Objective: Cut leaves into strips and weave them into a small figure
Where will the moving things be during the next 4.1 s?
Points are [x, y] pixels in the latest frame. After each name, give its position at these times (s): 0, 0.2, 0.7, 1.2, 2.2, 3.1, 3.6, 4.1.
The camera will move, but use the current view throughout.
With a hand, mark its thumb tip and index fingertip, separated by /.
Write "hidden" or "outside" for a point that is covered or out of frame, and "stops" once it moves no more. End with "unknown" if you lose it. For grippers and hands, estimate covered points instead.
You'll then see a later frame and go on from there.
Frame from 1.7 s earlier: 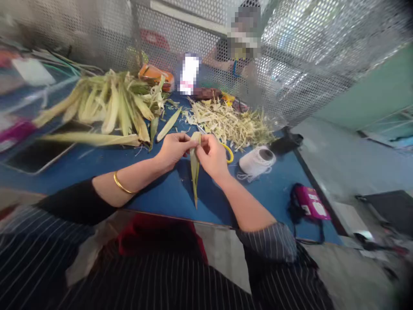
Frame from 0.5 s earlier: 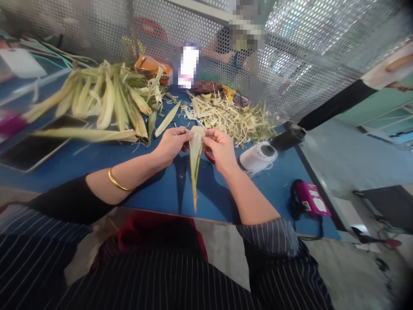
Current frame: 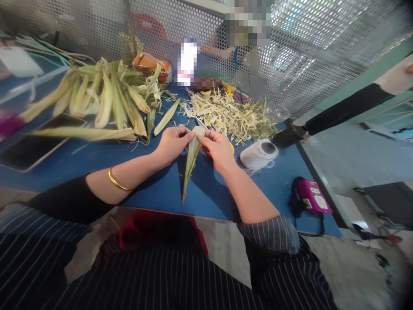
tapered pale green corn husk: [191, 158] [191, 159] [190, 160] [188, 163] [187, 170] [184, 163] [179, 166] [180, 165]

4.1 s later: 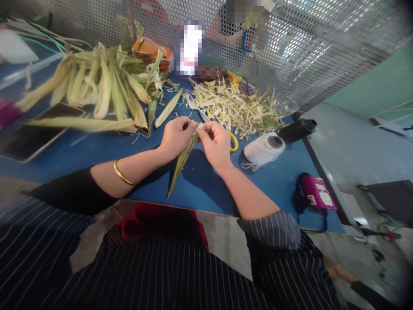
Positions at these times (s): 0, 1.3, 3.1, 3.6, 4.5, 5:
tapered pale green corn husk: [182, 158] [191, 143] [177, 124] [192, 149] [195, 160] [194, 163]
thin yellow-green husk strip: hidden hidden [233, 108] [195, 154] stops
left hand: [195, 124]/[192, 133] [196, 126]/[189, 137] [180, 109]/[175, 119] [207, 131]/[200, 141] [201, 127]/[201, 132] [201, 128]/[201, 134]
right hand: [199, 129]/[202, 135] [198, 130]/[201, 133] [219, 122]/[211, 131] [210, 118]/[211, 126] [203, 128]/[206, 130] [201, 128]/[204, 131]

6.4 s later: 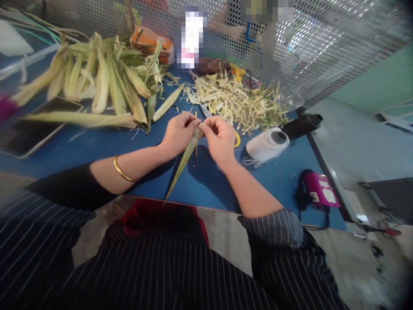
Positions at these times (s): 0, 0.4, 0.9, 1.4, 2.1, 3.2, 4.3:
tapered pale green corn husk: [185, 157] [188, 156] [184, 155] [184, 156] [189, 154] [181, 143] [189, 138]
left hand: [196, 122]/[197, 126] [195, 120]/[195, 125] [194, 118]/[193, 123] [191, 118]/[192, 122] [190, 116]/[191, 121] [186, 107]/[185, 113] [183, 97]/[187, 113]
right hand: [201, 125]/[204, 129] [195, 127]/[200, 131] [192, 130]/[198, 133] [192, 135]/[194, 134] [192, 133]/[195, 134] [183, 140]/[186, 142] [187, 135]/[191, 140]

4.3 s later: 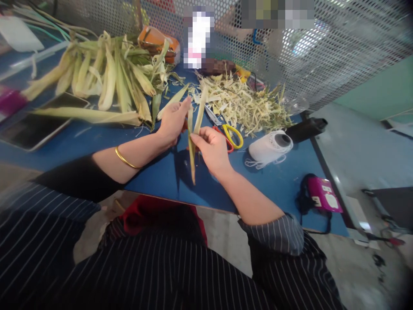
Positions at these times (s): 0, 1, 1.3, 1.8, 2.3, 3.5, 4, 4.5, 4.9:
tapered pale green corn husk: [193, 138] [198, 125] [198, 127] [192, 119] [202, 117] [195, 112] [193, 113] [200, 119] [207, 116]
left hand: [188, 96]/[191, 112] [202, 120]/[199, 122] [199, 116]/[195, 121] [197, 113]/[194, 118] [203, 120]/[197, 128] [206, 122]/[200, 128] [198, 107]/[199, 117] [200, 108]/[201, 103] [204, 124]/[202, 128]
right hand: [191, 134]/[194, 139] [198, 130]/[201, 133] [203, 126]/[206, 132] [195, 136]/[197, 137] [206, 127]/[207, 131] [201, 127]/[203, 134] [204, 130]/[201, 139] [218, 126]/[217, 132] [264, 102]/[257, 102]

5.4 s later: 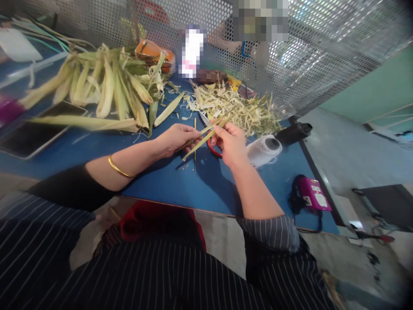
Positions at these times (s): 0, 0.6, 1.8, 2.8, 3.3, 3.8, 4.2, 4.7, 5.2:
tapered pale green corn husk: [203, 139] [206, 135] [193, 156] stops
bunch of long green corn leaves: hidden [142, 86] [142, 82] [129, 43] [127, 65] [114, 56] [128, 54] [166, 89] [178, 95]
small pale husk piece: [169, 109] [169, 109] [169, 109] [165, 99] [167, 100] [170, 103] [175, 111] [178, 105] [178, 105]
left hand: [203, 133]/[202, 141] [206, 142]/[204, 150] [158, 100]/[155, 104] [137, 43]/[124, 31] [143, 58]/[139, 80] [96, 36]/[103, 53] [130, 41]/[126, 58] [172, 83]/[161, 93] [206, 127]/[205, 123]
right hand: [216, 126]/[211, 123] [214, 125]/[212, 132] [200, 140]/[203, 133] [197, 143]/[199, 136] [196, 145]/[198, 138] [200, 140]/[200, 136] [213, 128]/[210, 127] [220, 122]/[219, 117] [211, 125]/[209, 124]

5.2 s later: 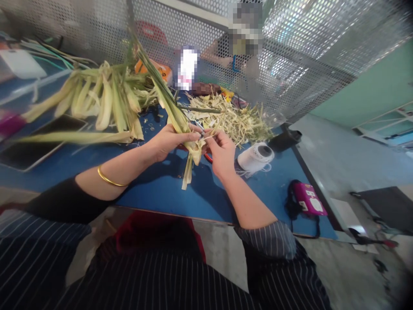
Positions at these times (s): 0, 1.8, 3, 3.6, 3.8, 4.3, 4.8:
bunch of long green corn leaves: [173, 110] [115, 93] [108, 98] stops
long narrow green leaf strip: [201, 110] [226, 137] [224, 139] [225, 137] [226, 143] [229, 136] [229, 136]
left hand: [200, 138]/[200, 133] [172, 107]/[169, 113] [200, 145]/[193, 155] [195, 146]/[184, 154] [195, 148]/[183, 155] [190, 136]/[181, 147] [195, 134]/[177, 143]
right hand: [206, 135]/[204, 133] [242, 124]/[224, 129] [246, 122]/[239, 132] [254, 117]/[244, 127] [257, 118]/[245, 130] [248, 123]/[245, 125] [252, 124]/[249, 125]

